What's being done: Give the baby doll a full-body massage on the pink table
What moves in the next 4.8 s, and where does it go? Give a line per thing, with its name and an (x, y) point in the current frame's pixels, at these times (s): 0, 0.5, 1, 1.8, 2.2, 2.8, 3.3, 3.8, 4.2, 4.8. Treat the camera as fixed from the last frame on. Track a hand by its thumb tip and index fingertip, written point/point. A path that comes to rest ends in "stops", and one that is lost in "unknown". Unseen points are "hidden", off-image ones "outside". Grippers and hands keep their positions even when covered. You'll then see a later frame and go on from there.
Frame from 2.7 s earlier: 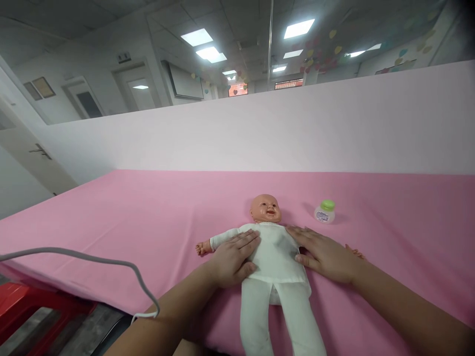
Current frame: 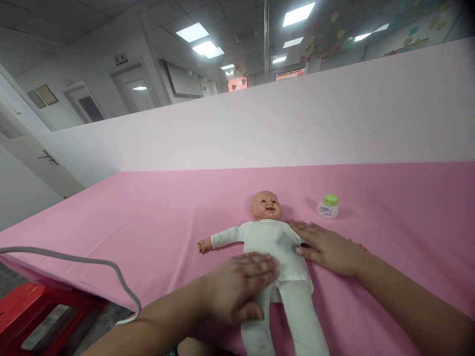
left hand: (268, 319)/(281, 272) (274, 287)/(286, 254) (260, 243)/(261, 221) (256, 244)/(251, 221) (255, 243)/(251, 222) (222, 235)/(223, 223) (206, 243)/(204, 253) (205, 250)/(205, 245) (207, 230)/(208, 227) (208, 230)/(208, 233)
right hand: (296, 250)/(288, 223) (297, 252)/(288, 225) (295, 249)/(288, 223) (287, 283)/(270, 240) (285, 254)/(281, 225) (307, 241)/(306, 241) (342, 254)/(350, 254) (350, 261)/(356, 258) (343, 237)/(338, 240) (339, 233)/(334, 239)

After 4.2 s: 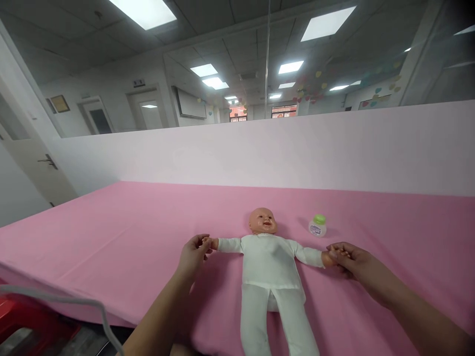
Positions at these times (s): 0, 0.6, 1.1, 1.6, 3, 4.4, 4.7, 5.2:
right hand: (330, 250)/(328, 254) (328, 248)/(324, 254) (330, 249)/(326, 248) (332, 248)/(328, 250) (331, 248)/(329, 251) (337, 247)/(335, 246) (333, 250)/(334, 250) (334, 246)/(330, 249)

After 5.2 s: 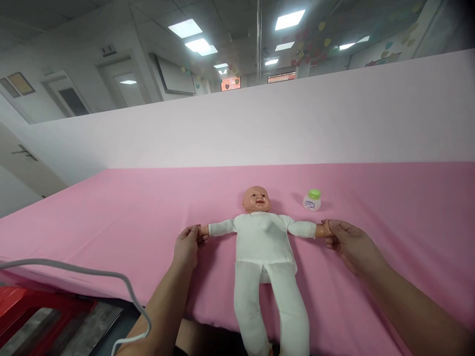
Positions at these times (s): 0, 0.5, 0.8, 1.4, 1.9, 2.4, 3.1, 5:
left hand: (200, 227)/(200, 226) (207, 230)/(201, 226) (203, 225)/(203, 230) (205, 231)/(203, 227) (206, 233)/(206, 237) (203, 234)/(202, 235) (236, 333)/(253, 306) unknown
right hand: (326, 221)/(321, 224) (320, 228)/(321, 226) (320, 224)/(323, 231) (322, 229)/(320, 226) (324, 238)/(332, 243) (323, 239)/(331, 244) (324, 229)/(325, 225) (326, 217)/(325, 221)

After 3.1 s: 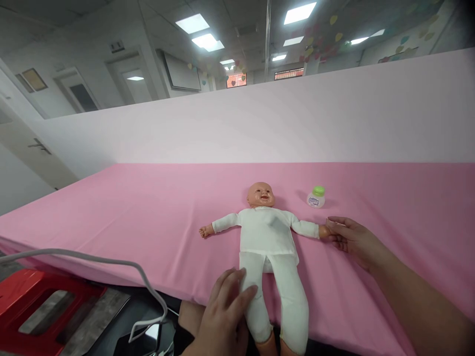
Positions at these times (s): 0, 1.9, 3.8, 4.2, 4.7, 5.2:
right hand: (326, 224)/(327, 221) (329, 213)/(328, 217) (326, 203)/(322, 206) (281, 227)/(274, 218) (296, 213)/(292, 208) (326, 211)/(323, 211)

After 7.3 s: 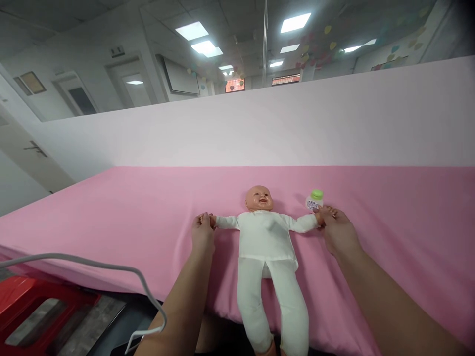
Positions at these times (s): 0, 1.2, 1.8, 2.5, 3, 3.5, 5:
left hand: (208, 214)/(209, 215) (215, 211)/(215, 208) (207, 214)/(210, 215) (250, 234)/(254, 222) (228, 220)/(226, 214) (219, 217)/(218, 213) (211, 214)/(212, 213)
right hand: (320, 207)/(320, 208) (310, 209)/(309, 207) (316, 209)/(315, 209) (281, 230)/(276, 220) (312, 215)/(315, 220) (306, 214)/(307, 212) unknown

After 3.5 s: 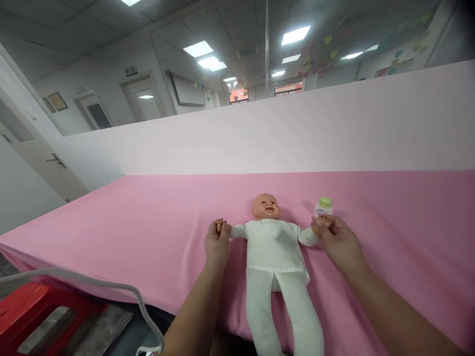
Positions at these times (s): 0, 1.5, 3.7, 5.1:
left hand: (227, 226)/(225, 221) (219, 223)/(219, 221) (232, 299)/(237, 290) outside/(210, 314)

